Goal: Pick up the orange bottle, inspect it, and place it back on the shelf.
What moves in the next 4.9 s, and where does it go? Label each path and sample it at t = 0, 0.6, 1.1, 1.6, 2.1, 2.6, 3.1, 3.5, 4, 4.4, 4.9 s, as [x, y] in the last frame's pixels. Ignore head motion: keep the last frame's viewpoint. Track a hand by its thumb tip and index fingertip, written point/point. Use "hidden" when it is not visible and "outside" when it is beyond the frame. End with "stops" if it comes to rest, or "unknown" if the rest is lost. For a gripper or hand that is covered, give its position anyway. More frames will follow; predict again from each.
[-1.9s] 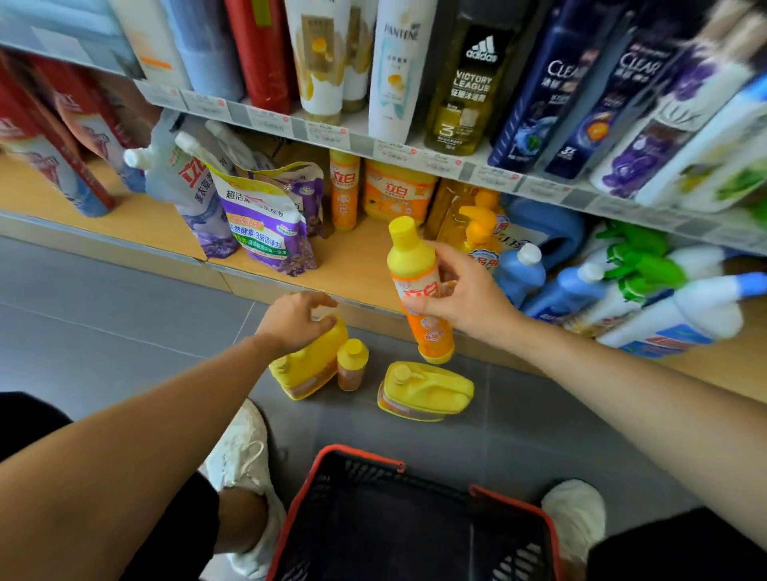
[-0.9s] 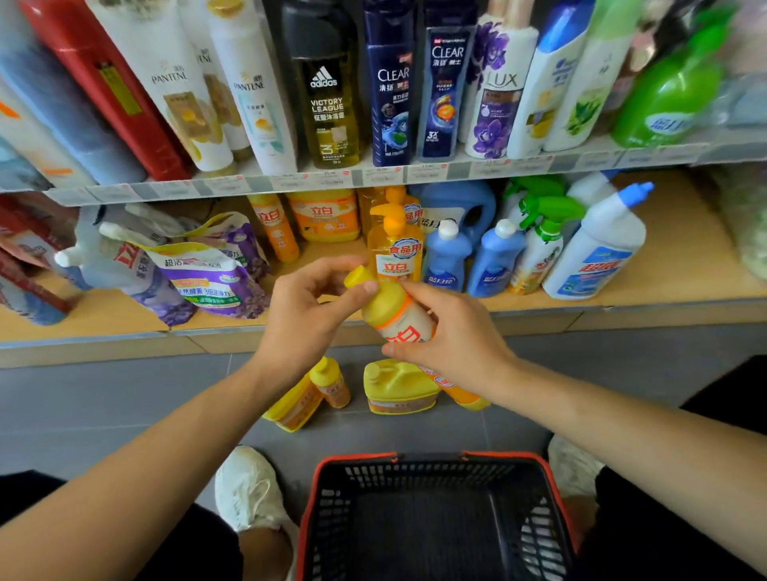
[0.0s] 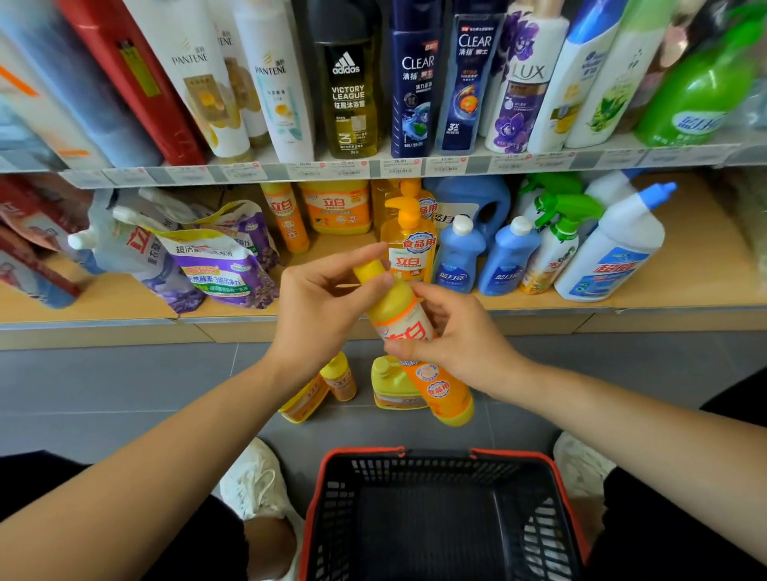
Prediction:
slim orange dish soap bottle with yellow cap: [419, 349] [425, 350] [408, 355] [414, 363] [415, 366] [416, 361] [423, 330] [438, 285] [418, 273] [415, 270] [411, 259]
left hand: [386, 275]/[381, 244] [377, 265]/[381, 246] [373, 265]/[381, 242] [374, 265]/[387, 264] [378, 278]/[389, 261] [391, 291]/[398, 264] [384, 318]/[393, 286] [421, 367]/[398, 325] [359, 319]/[358, 281] [339, 273]/[350, 283] [354, 294]/[349, 264]
right hand: [384, 344]/[385, 291] [393, 340]/[400, 288] [399, 337]/[389, 294] [393, 361]/[396, 304] [395, 355]/[399, 297] [396, 354]/[400, 297] [414, 317]/[422, 260] [446, 256]/[470, 212] [492, 231]/[486, 216] [491, 225]/[486, 213] [496, 217]/[490, 221]

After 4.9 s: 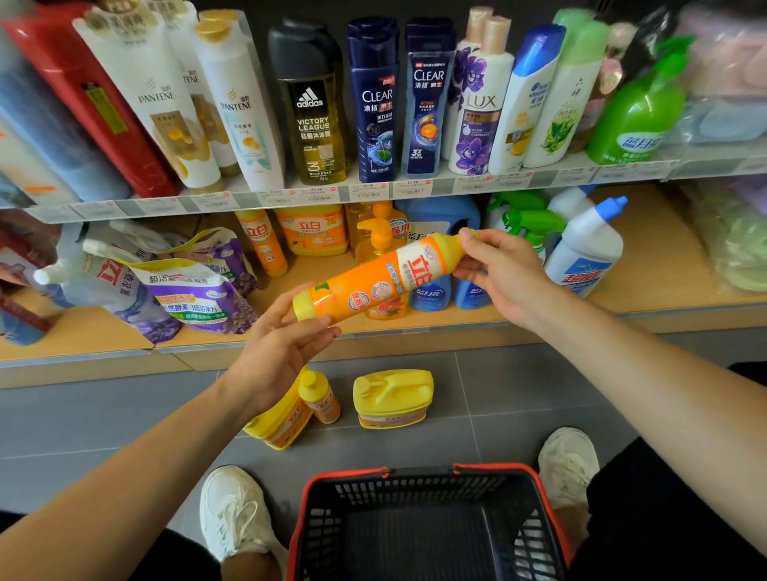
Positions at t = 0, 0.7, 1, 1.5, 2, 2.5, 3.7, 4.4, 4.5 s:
slim orange dish soap bottle with yellow cap: [381, 279] [380, 286] [391, 309] [400, 333] [398, 334] [402, 340] [388, 327] [335, 338] [333, 340]
left hand: [326, 317]/[321, 287] [325, 310]/[326, 293] [348, 317]/[333, 284] [363, 305]/[361, 286] [361, 312]/[368, 284] [364, 324]/[364, 309] [370, 389]/[364, 365] [329, 332]/[309, 305] [332, 338]/[318, 311]
right hand: [460, 235]/[456, 240] [456, 236]/[456, 245] [424, 278]/[423, 248] [375, 356]/[371, 293] [376, 358]/[373, 293] [373, 359]/[374, 296] [394, 305]/[410, 254] [409, 397]/[398, 367] [407, 392]/[397, 369]

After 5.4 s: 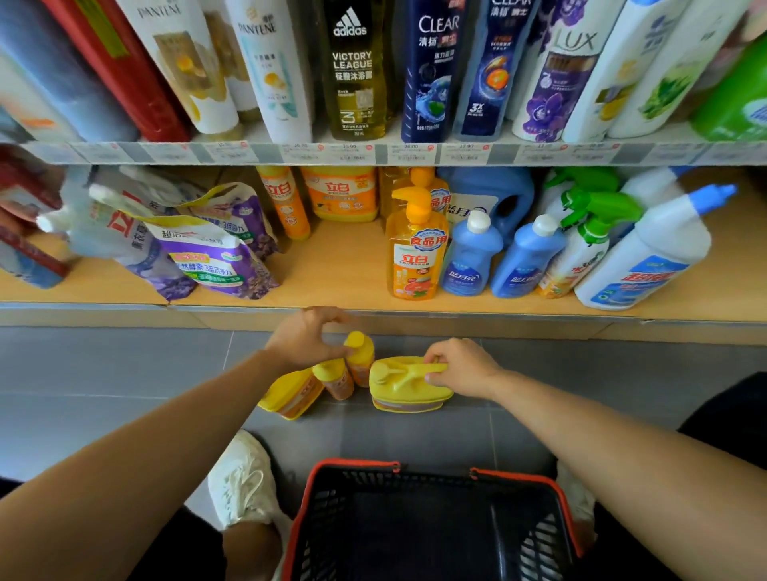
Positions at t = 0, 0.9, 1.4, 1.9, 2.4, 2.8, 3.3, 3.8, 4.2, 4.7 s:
slim orange dish soap bottle with yellow cap: [284, 199] [274, 191] [281, 205] [309, 271] [347, 317] [354, 327] [362, 311] [352, 298] [357, 289] [359, 302]
left hand: [351, 351]/[346, 321] [294, 344]/[286, 340] [298, 340]/[290, 339] [299, 341]/[292, 340] [326, 294]/[336, 280] [346, 271]/[333, 264] [338, 263]/[340, 246] [336, 258]/[329, 246] [339, 249]/[327, 241] [345, 255]/[323, 236]
right hand: [423, 376]/[423, 364] [281, 235]/[306, 202] [287, 241]/[303, 218] [328, 303]/[334, 262] [356, 342]/[378, 291] [375, 395]/[402, 315] [402, 384]/[419, 338] [403, 371]/[422, 321] [404, 366]/[421, 313] [406, 367]/[393, 340]

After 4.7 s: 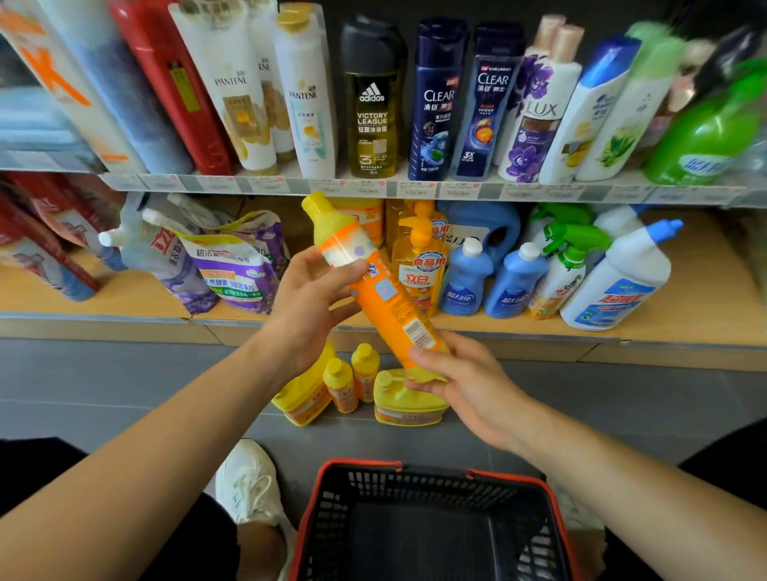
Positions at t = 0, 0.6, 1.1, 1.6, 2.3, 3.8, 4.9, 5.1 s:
slim orange dish soap bottle with yellow cap: [379, 291] [369, 298] [419, 322] [406, 370] [420, 341] [417, 369] [426, 347] [436, 318]
left hand: [364, 263]/[344, 251] [359, 250]/[344, 244] [415, 288]/[405, 243] [386, 265]/[413, 238] [372, 257]/[370, 236] [392, 277]/[399, 260] [400, 331]/[405, 306] [417, 400]/[416, 370]
right hand: [411, 354]/[400, 336] [397, 361]/[396, 338] [402, 355]/[411, 302] [414, 394]/[378, 355] [398, 359]/[408, 308] [416, 327]/[388, 313] [428, 309]/[426, 280] [449, 286]/[448, 265]

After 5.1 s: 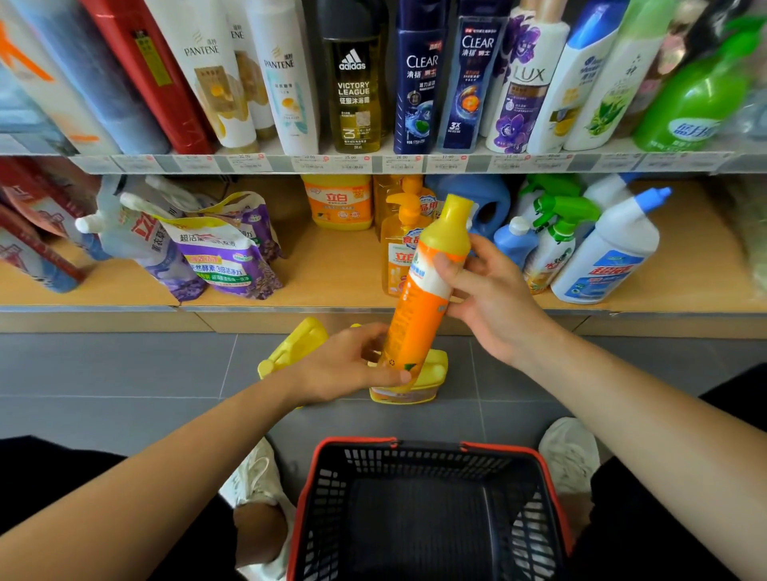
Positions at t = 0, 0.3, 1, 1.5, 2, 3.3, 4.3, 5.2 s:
slim orange dish soap bottle with yellow cap: [425, 294] [425, 276] [412, 302] [418, 319] [419, 320] [356, 346] [348, 390] [350, 389]
left hand: [408, 375]/[407, 346] [390, 346]/[381, 315] [389, 304]/[373, 259] [393, 286]/[395, 281] [396, 292]/[402, 270] [328, 335]/[317, 316] [359, 398]/[352, 370] [302, 330]/[293, 330]
right hand: [437, 260]/[436, 239] [461, 236]/[453, 238] [417, 314]/[419, 260] [404, 340]/[401, 279] [402, 336]/[402, 280] [401, 387]/[403, 357] [416, 406]/[404, 354] [322, 248]/[348, 226]

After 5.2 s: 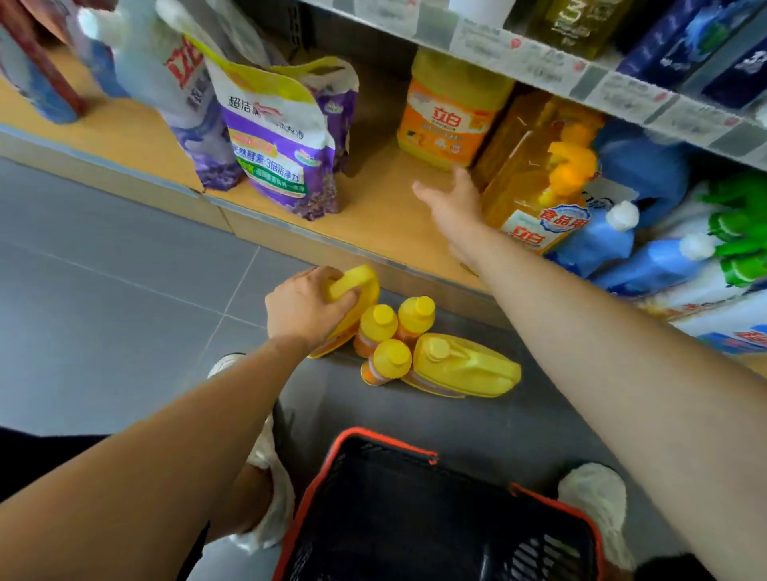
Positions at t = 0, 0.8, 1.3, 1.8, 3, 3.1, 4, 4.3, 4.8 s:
large yellow detergent jug with pump and orange label: [451, 110] [438, 102] [435, 124] [419, 153] [623, 346] [652, 359] [710, 455] [766, 509] [745, 436]
left hand: [357, 284]/[340, 274] [358, 276]/[344, 276] [358, 277]/[345, 278] [360, 278]/[345, 277] [636, 159]/[621, 151] [718, 232]/[696, 193] [623, 383]/[663, 333] [648, 415]/[692, 334] [644, 345]/[653, 257]
right hand: [413, 182]/[450, 163] [421, 160]/[472, 144] [405, 180]/[447, 168] [402, 191]/[451, 162] [637, 394]/[640, 287] [664, 386]/[684, 253] [691, 374]/[687, 321] outside/[749, 330] [723, 361]/[757, 303]

